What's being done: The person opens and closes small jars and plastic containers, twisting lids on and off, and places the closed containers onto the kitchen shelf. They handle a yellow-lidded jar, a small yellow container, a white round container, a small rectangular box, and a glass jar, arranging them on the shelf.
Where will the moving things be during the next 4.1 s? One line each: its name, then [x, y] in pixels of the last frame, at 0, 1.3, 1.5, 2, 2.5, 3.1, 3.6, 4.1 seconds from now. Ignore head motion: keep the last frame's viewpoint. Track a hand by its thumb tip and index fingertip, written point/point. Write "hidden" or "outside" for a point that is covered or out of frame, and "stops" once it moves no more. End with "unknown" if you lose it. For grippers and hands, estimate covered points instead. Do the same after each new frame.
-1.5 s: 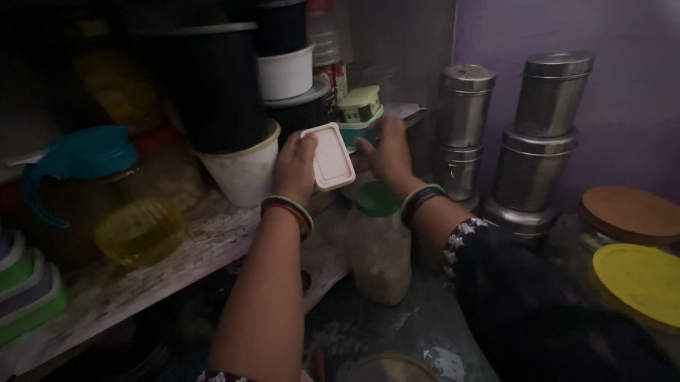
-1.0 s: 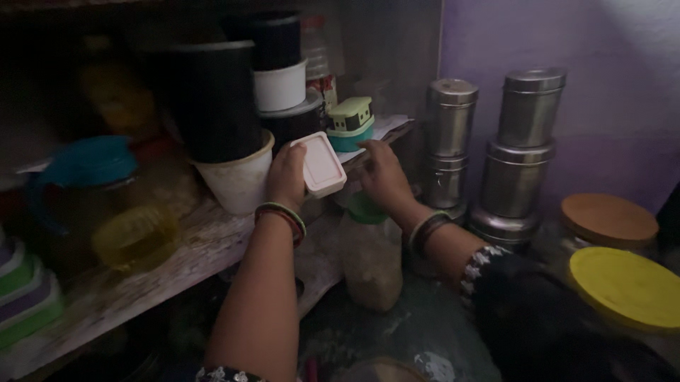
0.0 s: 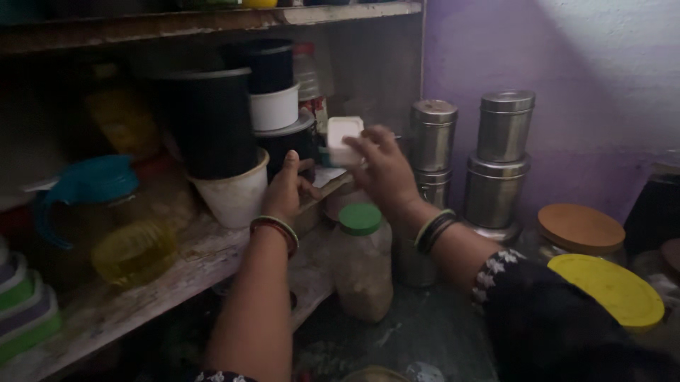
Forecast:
small pale pink rectangular box: [344, 140] [334, 114] stops
left hand: [291, 152]/[313, 164] [292, 150]/[309, 159] [294, 154]/[309, 160] [304, 160]/[312, 164] [329, 183]/[319, 179] [362, 193]/[367, 197] [408, 249]/[416, 257] [463, 329]/[474, 330]
right hand: [351, 169]/[349, 141] [354, 161]/[342, 138] [339, 200]/[328, 174] [342, 209]/[324, 184] [367, 233]/[351, 202] [401, 256]/[396, 219] [449, 303]/[450, 258] outside/[545, 342]

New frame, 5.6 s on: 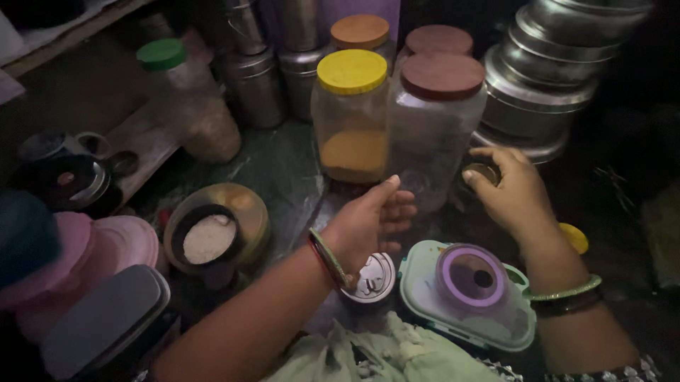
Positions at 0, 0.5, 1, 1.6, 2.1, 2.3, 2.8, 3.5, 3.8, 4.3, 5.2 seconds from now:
small clear glass jar: [418, 188] [418, 188] [418, 188] [407, 202] [382, 208] [378, 207] [383, 210] [375, 214] [378, 219] [378, 225] [377, 225]
gold metal jar lid: [480, 173] [470, 178] [466, 195] [464, 176] [397, 173] [388, 176] [440, 143] [454, 144] [429, 149] [386, 178] [378, 182]
left hand: [392, 181]/[412, 200] [385, 195]/[401, 214] [381, 194]/[395, 212] [422, 227]/[390, 184] [400, 229]/[365, 170] [394, 239]/[361, 180] [384, 241]/[376, 179] [377, 242]/[373, 186] [378, 245]/[378, 193] [378, 248]/[380, 201] [381, 244]/[370, 204]
right hand: [469, 176]/[475, 155] [458, 198]/[470, 155] [452, 216]/[467, 183] [438, 204]/[451, 163] [369, 177]/[387, 166] [379, 175]/[387, 169] [474, 100]/[414, 116] [491, 112]/[430, 116] [456, 117]/[412, 120] [403, 179]/[362, 170] [387, 174]/[356, 172]

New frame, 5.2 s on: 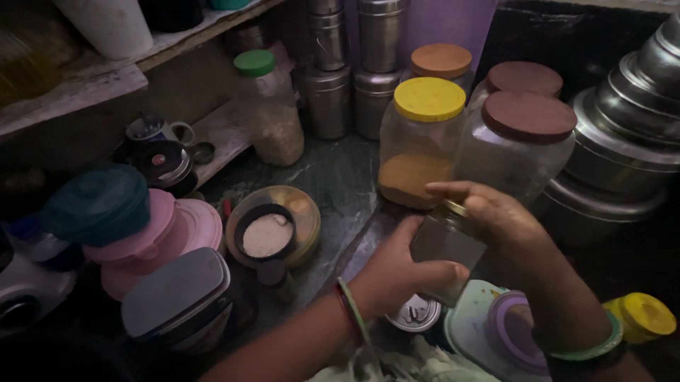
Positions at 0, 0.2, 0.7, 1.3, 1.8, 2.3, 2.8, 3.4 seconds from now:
small clear glass jar: [448, 250] [469, 270] [464, 275] [426, 222] [397, 202] [312, 152] [247, 97] [131, 46]
gold metal jar lid: [458, 208] [484, 220] [476, 225] [432, 176] [405, 155] [312, 101] [241, 50] [109, 7]
left hand: [458, 271]/[441, 228] [450, 273]/[475, 252] [474, 298]/[476, 233] [445, 246]/[420, 198] [411, 235]/[383, 170] [317, 166]/[306, 128] [252, 99]/[252, 83] [160, 52]/[107, 29]
right hand: [472, 202]/[433, 194] [522, 229]/[453, 192] [496, 239]/[477, 206] [470, 212]/[450, 172] [438, 218]/[436, 169] [358, 189]/[362, 155] [278, 149]/[288, 94] [254, 152]/[255, 113]

